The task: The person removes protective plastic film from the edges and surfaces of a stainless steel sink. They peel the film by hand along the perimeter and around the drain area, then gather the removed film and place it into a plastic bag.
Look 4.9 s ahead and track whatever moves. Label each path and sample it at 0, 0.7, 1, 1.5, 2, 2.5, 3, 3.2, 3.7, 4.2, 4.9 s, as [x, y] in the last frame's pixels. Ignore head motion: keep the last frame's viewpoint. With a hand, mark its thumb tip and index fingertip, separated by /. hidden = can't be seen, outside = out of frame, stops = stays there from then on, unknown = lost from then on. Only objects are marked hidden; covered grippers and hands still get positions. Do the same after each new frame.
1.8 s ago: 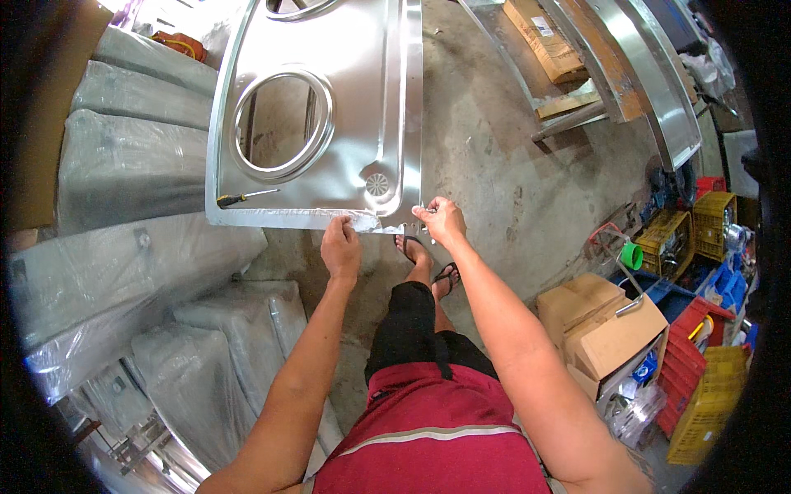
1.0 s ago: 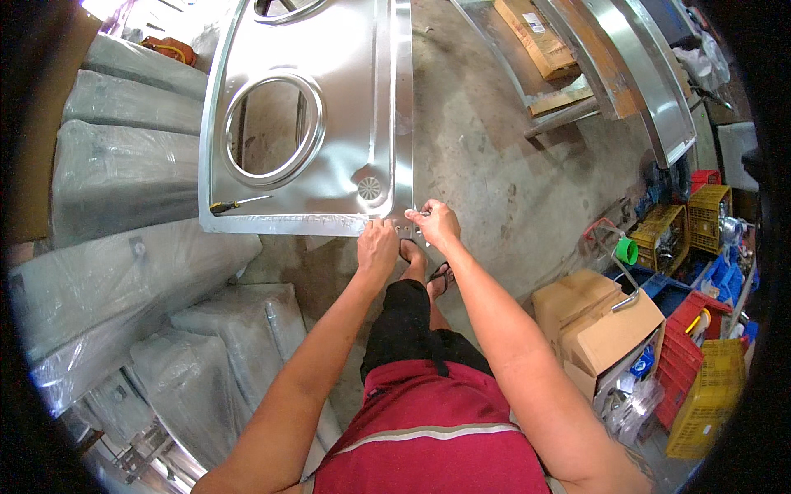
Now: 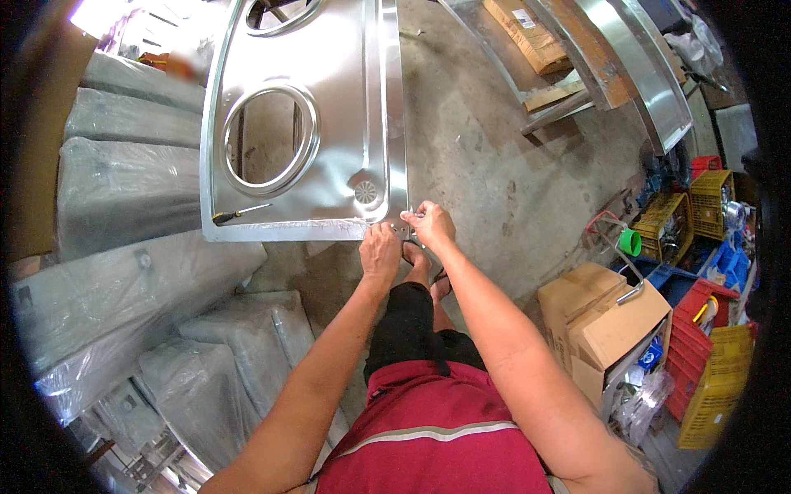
crumpled plastic film: [417, 228] [416, 228] [417, 228] [460, 260] [518, 286] [455, 257] [393, 399] [398, 447] [377, 488] outside outside
left hand: [393, 233]/[386, 232] [392, 245]/[389, 237] [350, 244]/[347, 239] [345, 233]/[343, 232] [258, 283]/[259, 282] [434, 286]/[428, 276] [392, 416]/[385, 412] [400, 460]/[388, 460] outside outside outside
right hand: [402, 216]/[420, 217] [402, 215]/[421, 217] [402, 215]/[422, 216] [451, 240]/[460, 246] [511, 287]/[517, 286] [428, 240]/[437, 255] [384, 402]/[384, 401] [383, 445]/[390, 447] [366, 478]/[369, 475] outside outside

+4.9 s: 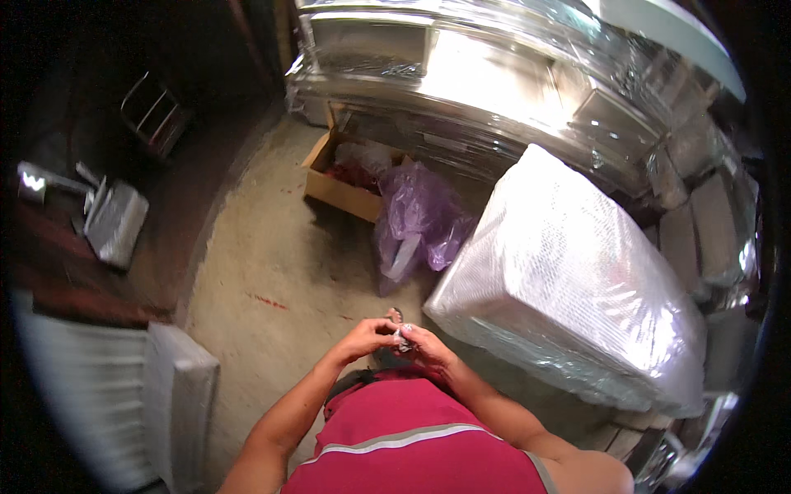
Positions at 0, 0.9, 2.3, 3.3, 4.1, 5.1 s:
crumpled plastic film: [400, 338] [388, 314] hidden hidden hidden hidden
purple plastic bag: [418, 222] [423, 202] [347, 168] [394, 262] hidden hidden
left hand: [395, 338]/[398, 332] [412, 202]/[420, 195] [304, 102]/[377, 92] [478, 165]/[485, 169] [484, 400]/[483, 393] outside
right hand: [404, 327]/[395, 326] [408, 302]/[391, 309] [380, 175]/[376, 157] [388, 397]/[387, 390] outside outside

